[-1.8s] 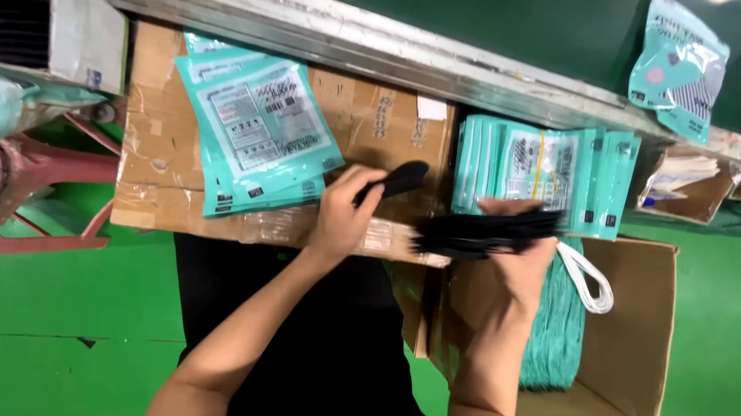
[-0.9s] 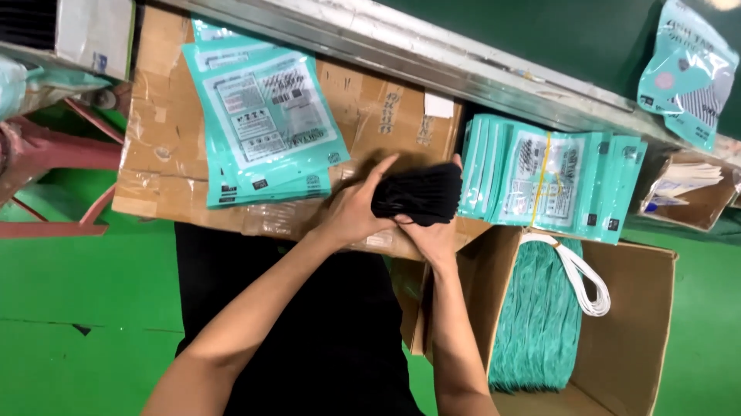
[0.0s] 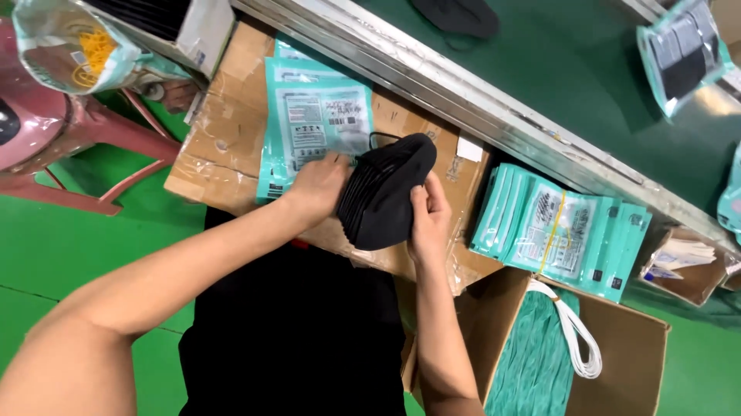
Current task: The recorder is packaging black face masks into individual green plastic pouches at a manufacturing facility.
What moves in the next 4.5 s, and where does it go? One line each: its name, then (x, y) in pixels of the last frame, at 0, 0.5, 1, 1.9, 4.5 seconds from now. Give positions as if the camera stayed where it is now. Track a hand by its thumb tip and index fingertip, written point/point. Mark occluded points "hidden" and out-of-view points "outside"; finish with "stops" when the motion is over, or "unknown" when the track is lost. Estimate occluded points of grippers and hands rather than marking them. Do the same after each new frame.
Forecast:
stack of black face masks: (387, 192) (401, 179) (373, 186) (381, 221) (404, 291)
teal plastic pouch: (324, 129) (320, 134) (323, 129) (339, 134) (435, 271)
left hand: (339, 188)/(344, 177) (314, 190)/(321, 180) (333, 181)/(335, 176) (376, 210)/(370, 205) (346, 220)/(347, 216)
right hand: (419, 187)/(422, 165) (428, 173)/(420, 162) (397, 174)/(396, 162) (394, 197)/(417, 164) (511, 282)/(517, 263)

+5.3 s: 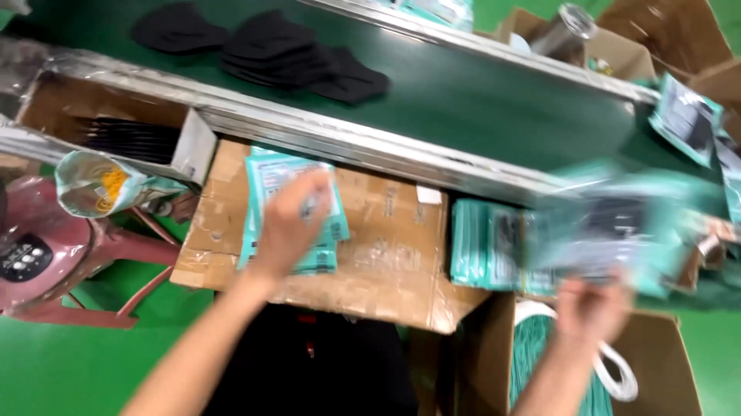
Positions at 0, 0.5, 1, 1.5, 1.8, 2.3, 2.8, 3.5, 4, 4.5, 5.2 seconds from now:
stack of black face masks: (276, 52) (364, 70) (427, 221) (390, 266) (394, 271) (409, 256) (324, 244) (323, 253) (342, 205) (346, 230) (354, 277)
teal plastic pouch: (298, 199) (298, 199) (298, 199) (298, 199) (298, 199) (298, 199) (291, 205) (314, 206) (314, 210) (330, 262) (361, 273)
left hand: (328, 199)/(329, 179) (333, 81)/(338, 68) (402, 215)/(409, 205) (390, 299)/(366, 231) (392, 289)/(379, 238) (324, 252)/(332, 239) (303, 234)/(306, 217) (288, 247)/(273, 227) (336, 271)/(334, 266) (355, 269)/(357, 250) (335, 252)/(335, 245)
right hand: (612, 277)/(607, 268) (459, 260)/(454, 251) (444, 232)/(480, 202) (389, 285)/(434, 240) (384, 295)/(434, 246) (432, 272)/(446, 253) (343, 236)/(349, 227) (344, 249)/(350, 234) (350, 267)/(347, 265) (359, 283)/(366, 266) (399, 263)/(402, 258)

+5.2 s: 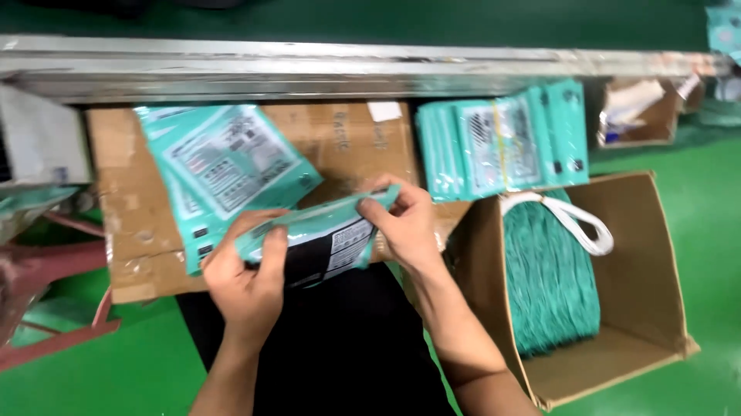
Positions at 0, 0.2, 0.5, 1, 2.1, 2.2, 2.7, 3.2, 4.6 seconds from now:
stack of black face masks: (310, 257) (317, 272) (315, 217) hidden hidden hidden hidden hidden hidden
teal plastic pouch: (318, 237) (325, 249) (335, 200) outside hidden hidden hidden hidden hidden
stack of black face masks: hidden hidden outside outside (366, 208) (362, 207) (373, 178) (291, 209) (261, 211)
teal plastic pouch: (237, 164) (237, 164) (237, 164) (237, 164) (237, 164) (237, 164) (213, 178) (204, 170) (281, 200)
left hand: (276, 228)/(273, 218) (299, 238)/(294, 229) (298, 166)/(293, 158) outside (367, 238)/(337, 172) (361, 227)/(340, 179) (256, 220)/(251, 211) (248, 208)/(249, 197) (313, 251)/(320, 225)
right hand: (360, 206)/(361, 199) (364, 208)/(366, 205) (355, 213)/(353, 186) (461, 156)/(452, 142) (354, 233)/(390, 167) (358, 235)/(387, 172) (399, 177)/(398, 160) (309, 182)/(301, 172) (346, 207)/(354, 186)

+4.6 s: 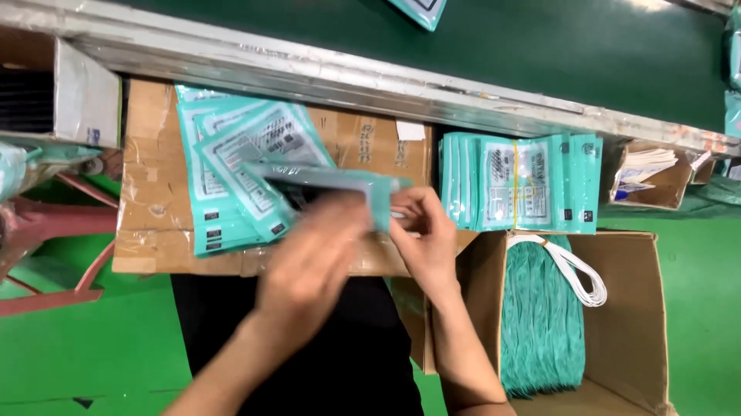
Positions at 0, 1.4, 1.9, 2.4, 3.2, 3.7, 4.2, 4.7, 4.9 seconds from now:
stack of black face masks: (318, 199) (355, 261) hidden hidden hidden hidden hidden hidden hidden
teal plastic pouch: (330, 194) (364, 242) (634, 155) hidden hidden hidden hidden hidden hidden
rubber-banded bundle of teal pouches: (520, 183) (520, 183) (520, 183) (520, 183) (519, 178) (511, 180) (506, 183) (446, 196) (440, 210)
teal plastic pouch: (264, 150) (264, 150) (264, 150) (247, 163) (248, 174) stops
loose pile of teal pouches: (232, 173) (232, 173) (209, 171) (246, 174) stops
left hand: (357, 246)/(371, 223) (359, 238)/(353, 227) (209, 192)/(168, 156) (215, 192)/(162, 163) (484, 238)/(486, 234) (483, 209)/(483, 219) (498, 213)/(493, 220) (416, 207)/(417, 201) (409, 220)/(409, 215)
right hand: (384, 214)/(395, 196) (385, 228)/(386, 225) (536, 188)/(534, 165) (325, 213)/(339, 167) (544, 171)/(550, 158) (531, 170)/(532, 145) (519, 169)/(518, 137) (498, 180)/(504, 157) (488, 183)/(494, 174)

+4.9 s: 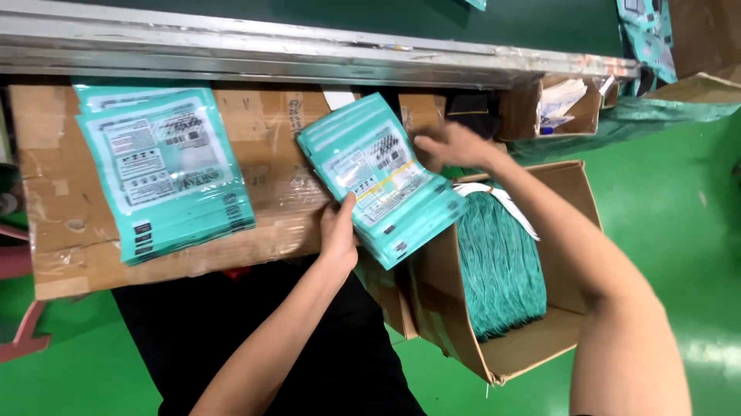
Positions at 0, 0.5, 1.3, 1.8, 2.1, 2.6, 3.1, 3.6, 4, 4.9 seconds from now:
rubber-banded bundle of teal pouches: (380, 179) (354, 195) (344, 226) (316, 230) (322, 237) (325, 225) (323, 243) (324, 227) (332, 229) (358, 237)
left hand: (352, 195)/(352, 191) (320, 192)/(349, 192) (323, 210)/(348, 208) (329, 250)/(352, 242) (339, 265)/(365, 265) (349, 265)/(372, 267) (341, 273)/(359, 286) (349, 269)/(360, 283) (340, 265)/(349, 268) (328, 231)/(345, 242)
right hand: (419, 142)/(425, 133) (394, 201)/(384, 179) (379, 235)/(367, 210) (344, 234)/(344, 196) (361, 223)/(359, 197) (362, 230)/(366, 199) (406, 190)/(395, 187) (360, 234)/(378, 196) (364, 220)/(380, 191) (391, 225)/(412, 220)

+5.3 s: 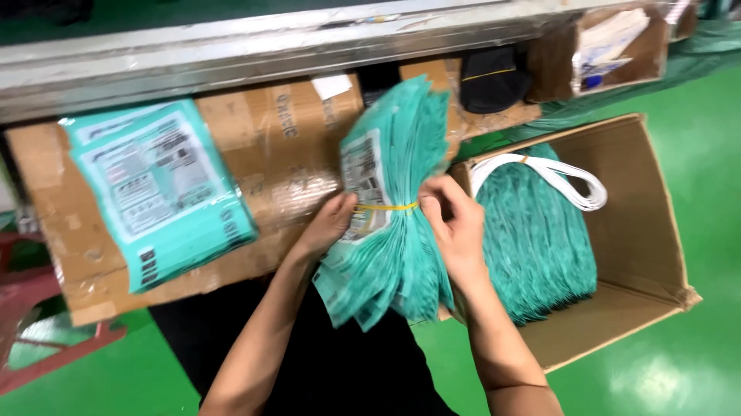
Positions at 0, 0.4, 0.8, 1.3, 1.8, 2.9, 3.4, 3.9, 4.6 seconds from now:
rubber-banded bundle of teal pouches: (388, 208) (477, 146) (482, 138) stops
stack of black face masks: hidden hidden outside outside (336, 184) (347, 182) (341, 189) (337, 165) (247, 224)
left hand: (356, 198)/(371, 199) (434, 146)/(419, 122) (397, 144)/(395, 112) outside (333, 198)/(310, 131) (344, 221)/(301, 149) (347, 216)/(286, 154) (181, 246)/(182, 239) (167, 222)/(160, 213)
right hand: (429, 197)/(425, 189) (509, 115)/(504, 112) (547, 71)/(565, 49) outside (354, 197)/(354, 148) (353, 218)/(375, 120) (340, 218)/(361, 143) (355, 170)/(360, 145) (250, 204)/(252, 194)

